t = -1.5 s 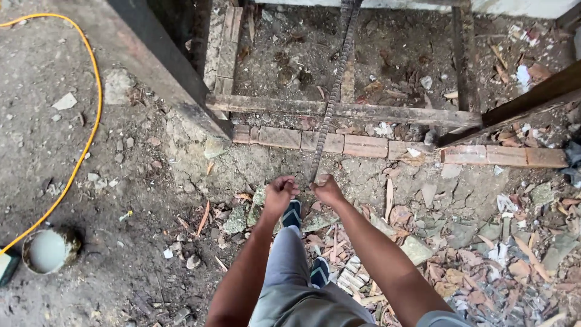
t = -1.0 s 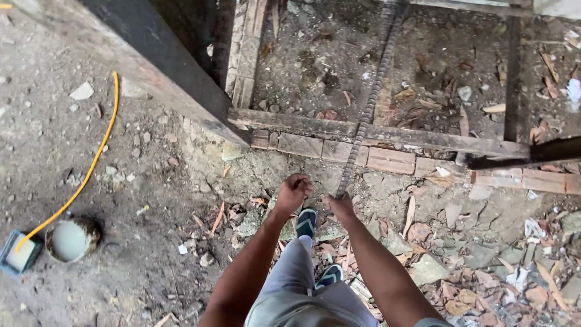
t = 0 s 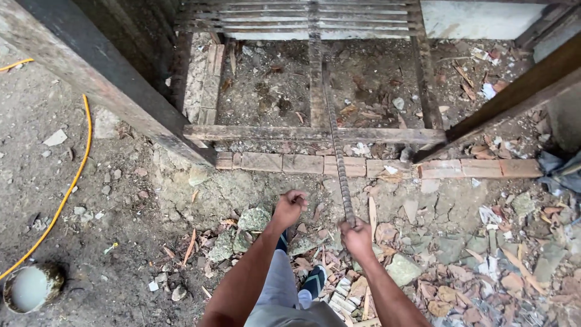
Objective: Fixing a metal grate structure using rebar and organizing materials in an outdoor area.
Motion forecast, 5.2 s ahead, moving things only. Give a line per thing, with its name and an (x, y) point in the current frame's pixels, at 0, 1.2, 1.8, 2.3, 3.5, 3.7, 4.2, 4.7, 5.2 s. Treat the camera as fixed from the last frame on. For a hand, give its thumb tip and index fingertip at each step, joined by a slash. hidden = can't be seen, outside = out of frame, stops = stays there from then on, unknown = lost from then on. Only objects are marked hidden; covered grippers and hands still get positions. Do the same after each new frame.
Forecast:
ribbed steel rebar crowbar: (338, 150) (324, 114) (322, 116) (321, 116) (413, 126) (426, 129) (418, 120) stops
left hand: (303, 197)/(307, 195) (335, 137)/(335, 148) (330, 140)/(334, 152) (331, 143)/(333, 152) (412, 158)/(410, 166) (424, 157)/(422, 165) (416, 148)/(403, 151) (426, 162)/(425, 156) (422, 167)/(423, 163)
right hand: (342, 224)/(341, 224) (340, 180)/(341, 181) (335, 181)/(338, 182) (328, 174)/(331, 184) (408, 190)/(407, 206) (426, 186)/(424, 201) (404, 176)/(403, 187) (407, 175)/(407, 189) (410, 174)/(410, 189)

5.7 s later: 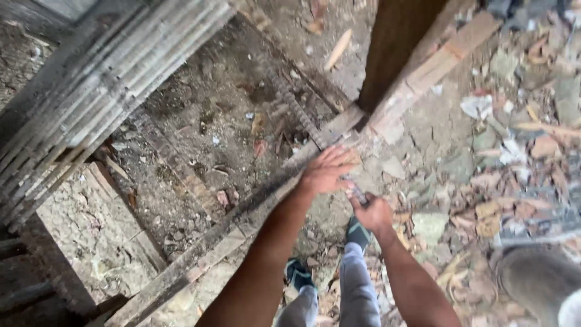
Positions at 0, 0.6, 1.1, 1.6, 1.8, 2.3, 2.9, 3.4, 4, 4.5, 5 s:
ribbed steel rebar crowbar: (309, 125) (307, 132) (304, 127) (303, 139) (279, 158) (207, 231) (180, 280) (157, 282) (149, 287) (146, 286) (151, 286)
left hand: (351, 188)/(352, 164) (348, 188)/(357, 164) (351, 189)/(361, 166) (317, 159)/(294, 149) (288, 155)/(283, 158) (213, 219)/(213, 225) (224, 282)/(237, 292) (206, 298)/(216, 300) (196, 294)/(206, 292) (207, 286)/(216, 284) (213, 289)/(220, 289)
right hand: (348, 197)/(362, 205) (351, 203)/(365, 213) (353, 202)/(365, 209) (365, 217)/(371, 219) (366, 232)/(370, 232) (300, 270)/(311, 270) (255, 317)/(266, 316) outside (218, 324)/(228, 320) (217, 326)/(228, 321) outside

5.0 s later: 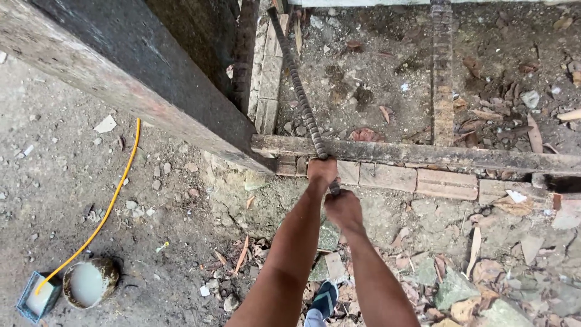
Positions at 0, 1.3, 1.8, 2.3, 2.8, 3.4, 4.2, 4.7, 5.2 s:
ribbed steel rebar crowbar: (305, 107) (322, 102) (322, 116) (330, 150) (331, 140) (335, 122) (318, 106) (326, 119) (352, 127)
left hand: (332, 164)/(331, 170) (335, 159)/(332, 169) (337, 163)/(336, 173) (335, 162)/(338, 169) (340, 141)/(337, 147) (334, 150)/(330, 155) (305, 164)/(300, 174) (314, 162)/(308, 172) (327, 130)/(328, 144)
right hand: (330, 194)/(333, 201) (329, 194)/(330, 202) (327, 199)/(331, 207) (320, 197)/(318, 203) (328, 157)/(323, 169) (425, 57)/(427, 66) outside outside outside

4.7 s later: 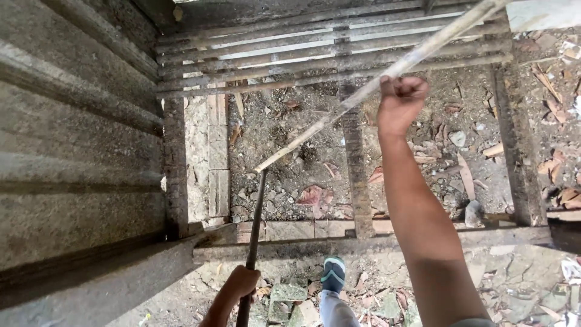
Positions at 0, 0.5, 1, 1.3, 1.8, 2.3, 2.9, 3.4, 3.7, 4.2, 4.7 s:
ribbed steel rebar crowbar: (251, 259) (269, 284) outside outside hidden hidden hidden hidden hidden hidden hidden
long thin bamboo slat: (386, 77) outside outside outside outside outside outside outside outside outside outside
left hand: (259, 272)/(255, 281) (260, 253)/(267, 261) outside outside outside outside outside outside outside outside outside
right hand: (387, 78)/(399, 78) (548, 232)/(565, 244) outside outside outside outside outside outside outside outside outside

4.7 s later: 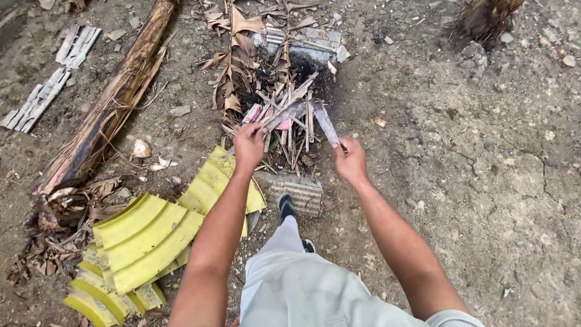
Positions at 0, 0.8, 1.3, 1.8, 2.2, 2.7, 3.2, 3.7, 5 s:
long thin bamboo slat: (263, 130) (226, 129) (243, 117) (258, 96) (269, 108) (305, 98) (294, 140) stops
short broken bamboo slat piece: (334, 138) (381, 106) (313, 100) (326, 92) (326, 92) (326, 92) (326, 92) (326, 92) hidden
left hand: (263, 131)/(263, 126) (223, 119)/(220, 116) (249, 107)/(245, 106) (274, 87)/(274, 86) (279, 95)/(279, 96) (272, 116)/(262, 118) (259, 138)/(265, 140) (274, 107)/(291, 99) (301, 238)/(267, 238)
right hand: (336, 146)/(336, 141) (383, 129)/(382, 127) (317, 110)/(323, 101) (325, 133)/(319, 120) (330, 139)/(328, 119) (321, 122)/(325, 114) (310, 136)/(311, 137) (315, 126)/(294, 107) (297, 230)/(287, 267)

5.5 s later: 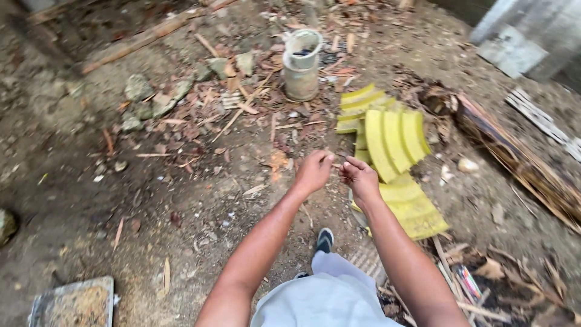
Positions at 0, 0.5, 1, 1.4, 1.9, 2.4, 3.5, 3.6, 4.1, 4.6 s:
ribbed steel rebar crowbar: hidden hidden (77, 25) (77, 25) (77, 25) (77, 25) (77, 25) (73, 27) (96, 49) (94, 47)
left hand: (334, 158)/(329, 149) (268, 121)/(268, 117) (254, 82)/(260, 86) (215, 70)/(225, 73) (170, 41)/(175, 43) (144, 21)/(148, 23) outside outside (74, 7)/(71, 17) (77, 6)/(81, 18)
right hand: (347, 162)/(344, 160) (274, 119)/(267, 111) (254, 69)/(251, 70) (227, 52)/(234, 48) (188, 33)/(191, 35) (162, 10)/(164, 12) outside outside outside outside

